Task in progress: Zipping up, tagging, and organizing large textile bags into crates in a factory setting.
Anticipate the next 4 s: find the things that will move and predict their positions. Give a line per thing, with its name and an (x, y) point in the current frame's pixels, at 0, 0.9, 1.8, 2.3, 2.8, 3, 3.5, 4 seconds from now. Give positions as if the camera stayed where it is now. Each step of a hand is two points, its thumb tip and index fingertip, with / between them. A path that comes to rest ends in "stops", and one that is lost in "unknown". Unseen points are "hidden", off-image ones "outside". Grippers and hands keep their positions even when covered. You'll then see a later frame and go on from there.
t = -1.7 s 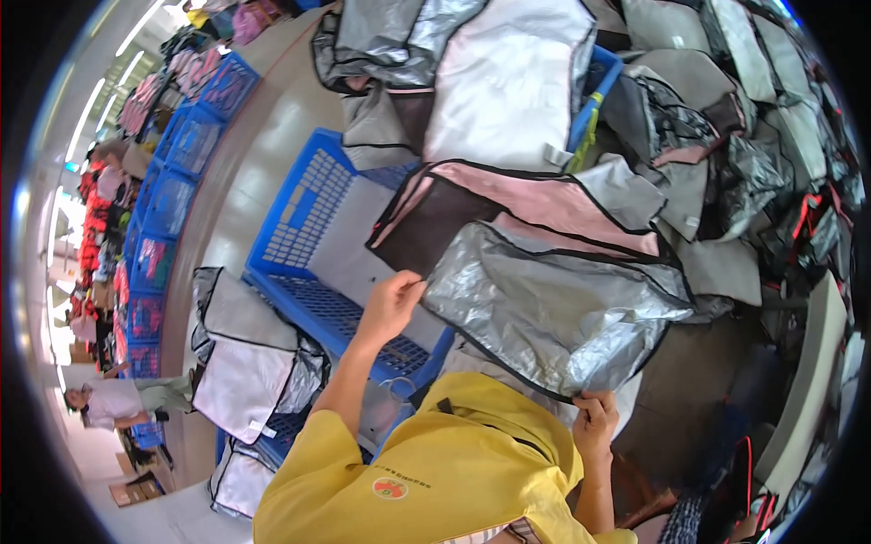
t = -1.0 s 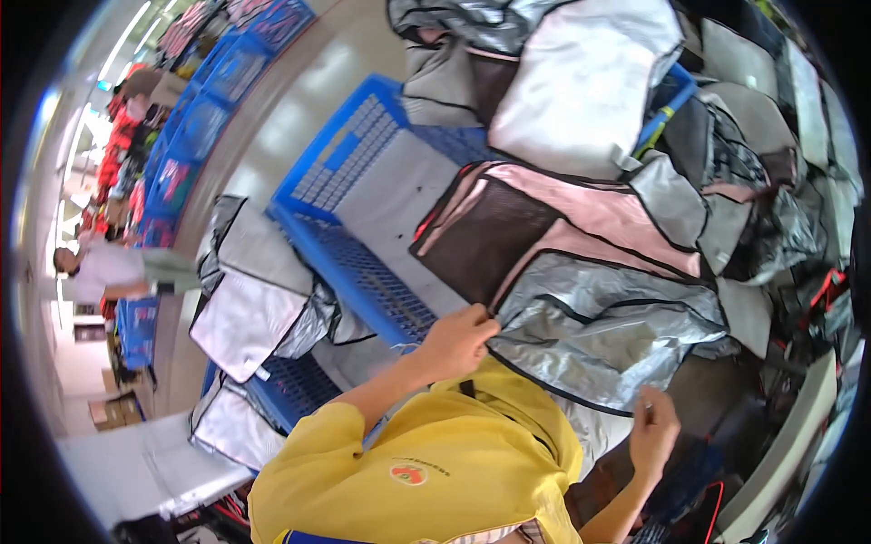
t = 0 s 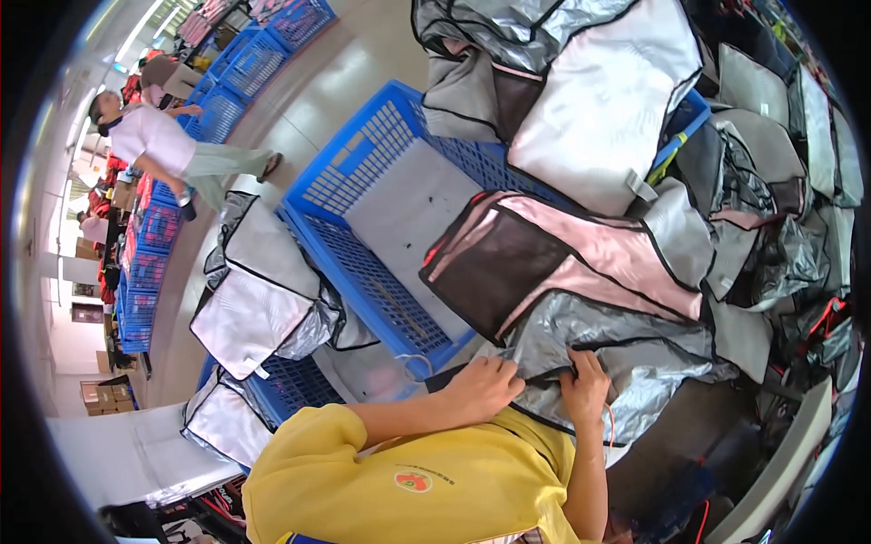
pink and grey fabric bag with silver lining: (578, 292) (587, 299) (579, 309) (609, 321) (615, 320) (617, 319) (655, 353) (737, 359)
left hand: (501, 394)/(506, 385) (512, 353)/(510, 344) (563, 369)/(572, 363) (554, 358)/(565, 355) (600, 228)/(599, 209) (606, 239)/(597, 224) (573, 198)/(589, 178) unknown
right hand: (568, 372)/(568, 349) (548, 368)/(555, 347) (642, 385)/(647, 367) (641, 416)/(648, 401) (627, 428)/(642, 410) (632, 433)/(645, 415) (637, 454)/(659, 437) (664, 402)/(690, 396)

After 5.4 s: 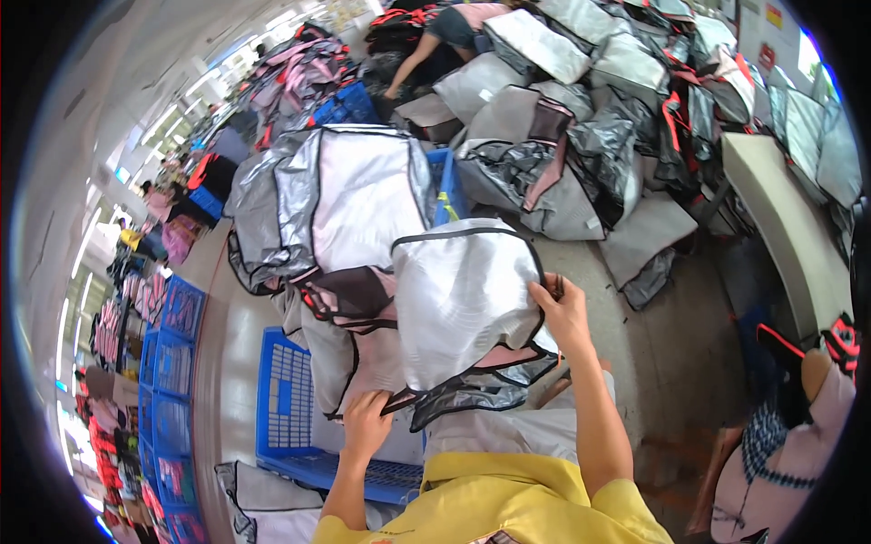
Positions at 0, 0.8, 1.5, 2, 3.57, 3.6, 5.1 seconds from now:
pink and grey fabric bag with silver lining: (435, 320) (413, 344) (386, 361) (396, 357) (435, 346) (437, 345) (438, 332)
left hand: (389, 408)/(389, 394) (417, 313)/(418, 299) (371, 373)/(365, 370) (396, 387)/(395, 383) (450, 434)/(457, 424) (451, 434)/(458, 422) (381, 360)/(392, 362)
right hand: (532, 286)/(533, 281) (545, 364)/(555, 366) (514, 409)/(530, 412) (534, 417)/(551, 418) (491, 410)/(494, 395) (486, 411)/(491, 397) (509, 415)/(515, 414)

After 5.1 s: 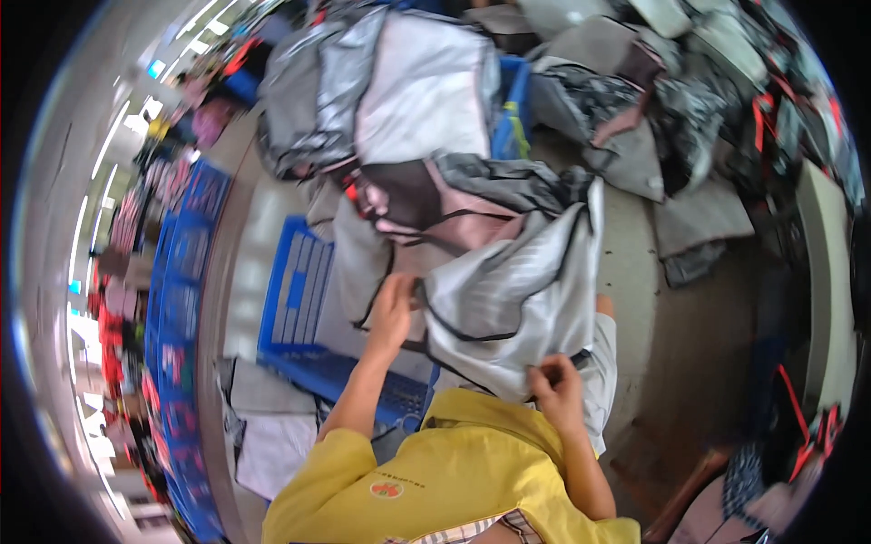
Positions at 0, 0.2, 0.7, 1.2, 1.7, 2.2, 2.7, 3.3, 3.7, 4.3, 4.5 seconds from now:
pink and grey fabric bag with silver lining: (476, 258) (465, 263) (465, 270) (456, 268) (474, 273) (463, 262) (473, 258) (463, 256) (473, 256) (457, 275) (444, 268)
small thread snips on an orange cord: hidden (604, 366) (630, 355) (625, 359) (585, 346) (592, 360) (634, 362) hidden hidden hidden hidden
left hand: (405, 279)/(416, 282) (419, 290)/(441, 292) (450, 313)/(456, 307) (494, 342)/(498, 327) (518, 361)/(520, 359) (534, 380)/(534, 378) (423, 255)/(417, 250) (438, 224)/(442, 233) (435, 230)/(442, 248) (436, 283)/(435, 300) (442, 294)/(442, 309)
right hand: (531, 369)/(537, 369) (580, 363)/(584, 362) (609, 353)/(609, 353) (611, 352)/(615, 347) (558, 339)/(558, 331) (571, 352)/(575, 346) (612, 354)/(617, 353) (628, 342)/(630, 339) (631, 350)/(635, 348) (684, 320)/(688, 311) (523, 308)/(524, 277)

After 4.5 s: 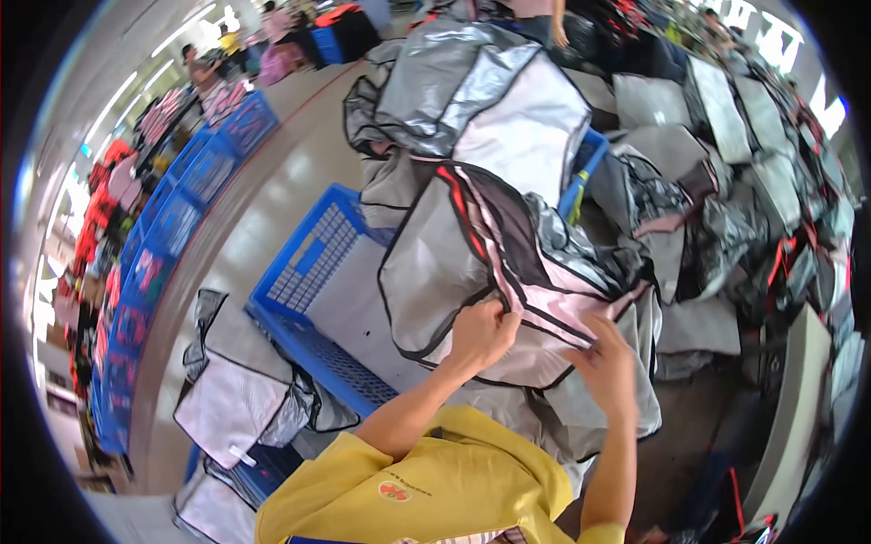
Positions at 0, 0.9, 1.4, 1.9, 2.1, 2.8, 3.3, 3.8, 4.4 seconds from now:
pink and grey fabric bag with silver lining: (524, 292) (548, 309) (549, 325) (516, 329) stops
left hand: (515, 314)/(504, 328) (509, 321)/(487, 328) (529, 368)/(516, 363) (468, 371)/(469, 367) (468, 382)/(471, 379) (476, 390)/(483, 384) stops
right hand: (577, 351)/(588, 326) (520, 378)/(530, 370) (489, 415)/(491, 395) (473, 431)/(472, 417) (494, 423)/(492, 410) (509, 392)/(525, 386) (509, 392)/(525, 383) stops

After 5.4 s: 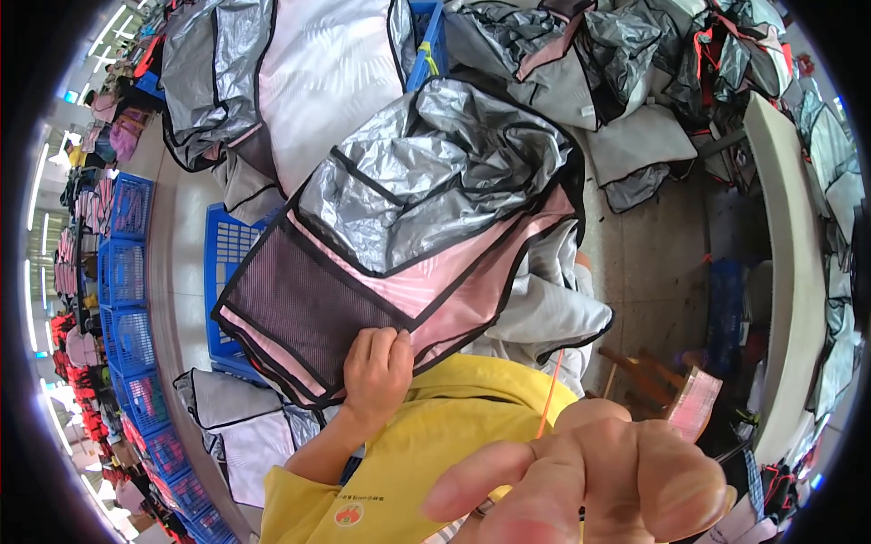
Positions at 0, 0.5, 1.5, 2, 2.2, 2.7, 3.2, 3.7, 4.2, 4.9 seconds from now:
pink and grey fabric bag with silver lining: (415, 258) (426, 248) (426, 242) (443, 228) (450, 222) (410, 241) (421, 248) (420, 244) (427, 237) (437, 237)
left hand: (402, 340)/(401, 339) (405, 344)/(403, 346) (453, 272)/(458, 263) (454, 249)/(467, 243) (437, 281)/(458, 275) (483, 330)/(486, 321) (351, 255)/(348, 278) (337, 284)/(344, 305) (377, 218)/(366, 197) (304, 259)/(304, 256)
right hand: (700, 460)/(712, 438) (569, 144)/(587, 149) (574, 254)/(558, 258) (579, 252)/(566, 261) (579, 255)/(564, 267) (559, 309)/(545, 287) (566, 312)/(558, 299) (557, 324)/(544, 307) (551, 337)/(536, 317) (520, 343)/(521, 334)

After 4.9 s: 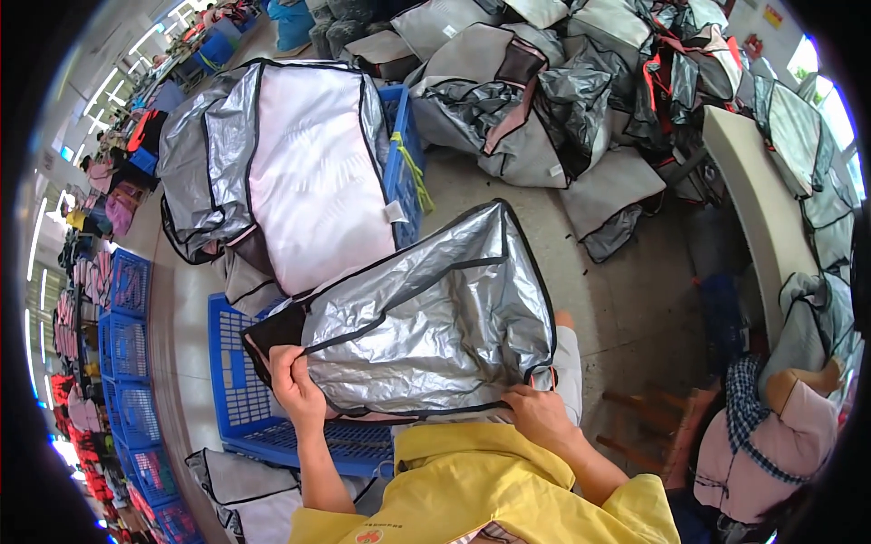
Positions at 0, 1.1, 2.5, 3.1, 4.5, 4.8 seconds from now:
pink and grey fabric bag with silver lining: (415, 326) (399, 341) (418, 348) (413, 348) (393, 341) (395, 352)
small thread snips on an orange cord: hidden (578, 284) (589, 327) (504, 263) (485, 292) (487, 294)
left hand: (302, 355)/(301, 352) (418, 388)/(415, 375) (477, 261)/(478, 254) (482, 255)/(483, 248) (474, 305)/(473, 300) (482, 306)/(476, 307)
right hand: (506, 408)/(506, 400) (570, 289)/(563, 283) (551, 334)/(540, 318) (506, 274)/(511, 261) (491, 298)/(497, 283) (496, 300)/(503, 293)

